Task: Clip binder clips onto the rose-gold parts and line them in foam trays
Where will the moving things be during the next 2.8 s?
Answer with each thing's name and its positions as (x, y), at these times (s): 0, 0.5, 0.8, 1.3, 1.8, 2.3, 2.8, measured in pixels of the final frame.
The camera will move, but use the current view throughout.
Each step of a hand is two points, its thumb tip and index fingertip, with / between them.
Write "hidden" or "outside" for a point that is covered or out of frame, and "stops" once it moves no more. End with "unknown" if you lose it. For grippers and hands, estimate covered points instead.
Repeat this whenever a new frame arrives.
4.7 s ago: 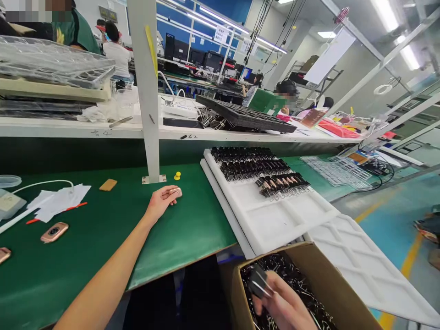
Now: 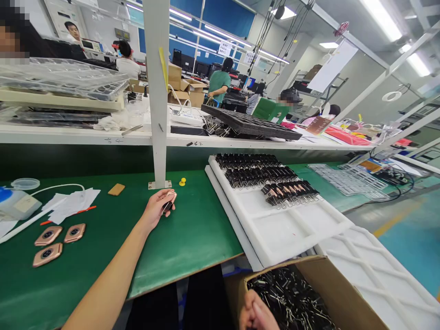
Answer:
rose-gold part: (171, 197) (170, 197) (171, 197) (179, 200) (179, 199) (181, 204) (180, 207)
black binder clip: hidden hidden hidden (203, 198) (196, 197) (193, 204) (188, 208)
left hand: (174, 194)/(174, 192) (174, 193)/(174, 192) (174, 194)/(175, 192) (182, 200)/(180, 195) (181, 199)/(181, 194) (183, 203)/(184, 198) (186, 208)/(187, 203)

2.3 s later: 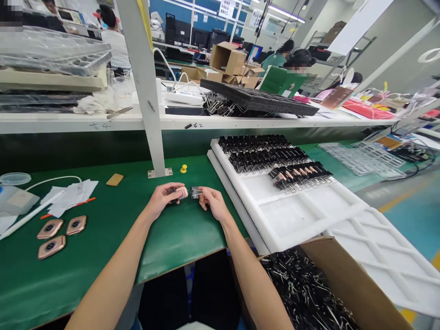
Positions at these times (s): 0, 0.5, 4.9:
rose-gold part: (181, 192) (181, 196) (275, 176)
black binder clip: (172, 193) (173, 195) (277, 184)
black binder clip: (195, 192) (190, 196) (269, 172)
rose-gold part: (52, 247) (52, 247) (179, 193)

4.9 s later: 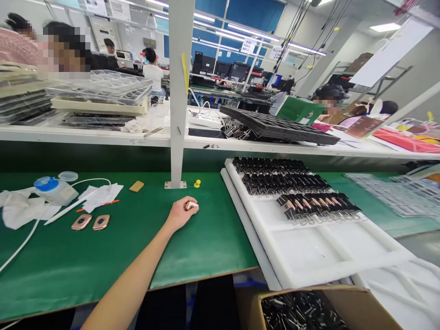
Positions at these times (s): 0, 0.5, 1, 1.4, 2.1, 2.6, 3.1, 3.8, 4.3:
rose-gold part: (191, 205) (191, 199) (190, 199) (192, 203) (188, 198) (185, 194) (187, 194) (186, 195) (191, 198)
black binder clip: hidden (212, 200) (204, 204) (199, 208) (194, 205) (184, 205) (184, 204) (183, 205) (186, 207)
black binder clip: hidden hidden hidden hidden hidden hidden hidden (312, 328) outside
left hand: (198, 207)/(197, 205) (194, 199)/(191, 193) (193, 199)/(190, 193) (196, 203)/(195, 197) (194, 198)/(191, 190) (190, 195)/(188, 187) (192, 196)/(189, 189) (191, 197)/(189, 190) (194, 200)/(191, 193)

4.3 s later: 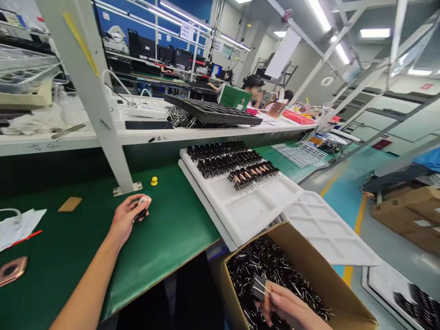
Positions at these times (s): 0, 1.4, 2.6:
rose-gold part: (144, 202) (154, 219) (238, 184)
black binder clip: (141, 214) (144, 218) (241, 191)
black binder clip: (259, 287) (164, 218) (232, 181)
left hand: (148, 203)/(145, 197) (159, 217)/(160, 212) (138, 198)/(146, 195)
right hand: (270, 290)/(265, 310) (171, 212)/(164, 215) (237, 189)/(243, 190)

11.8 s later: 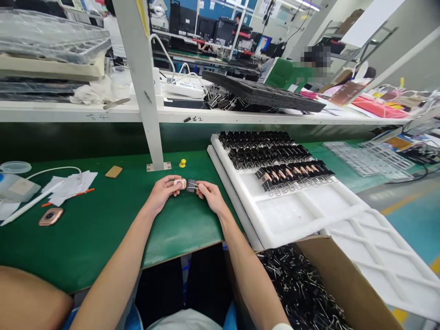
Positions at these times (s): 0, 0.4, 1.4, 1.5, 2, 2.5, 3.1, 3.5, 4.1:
black binder clip: (192, 185) (190, 188) (176, 187) (176, 189) (176, 189) (174, 193) stops
right hand: (199, 184)/(193, 184) (196, 186)/(191, 185) (306, 268)/(300, 269) (300, 271)/(296, 272) (276, 266)/(276, 266) (274, 267)/(271, 266) (303, 277)/(298, 280) (294, 288)/(300, 298) (267, 280)/(263, 274)

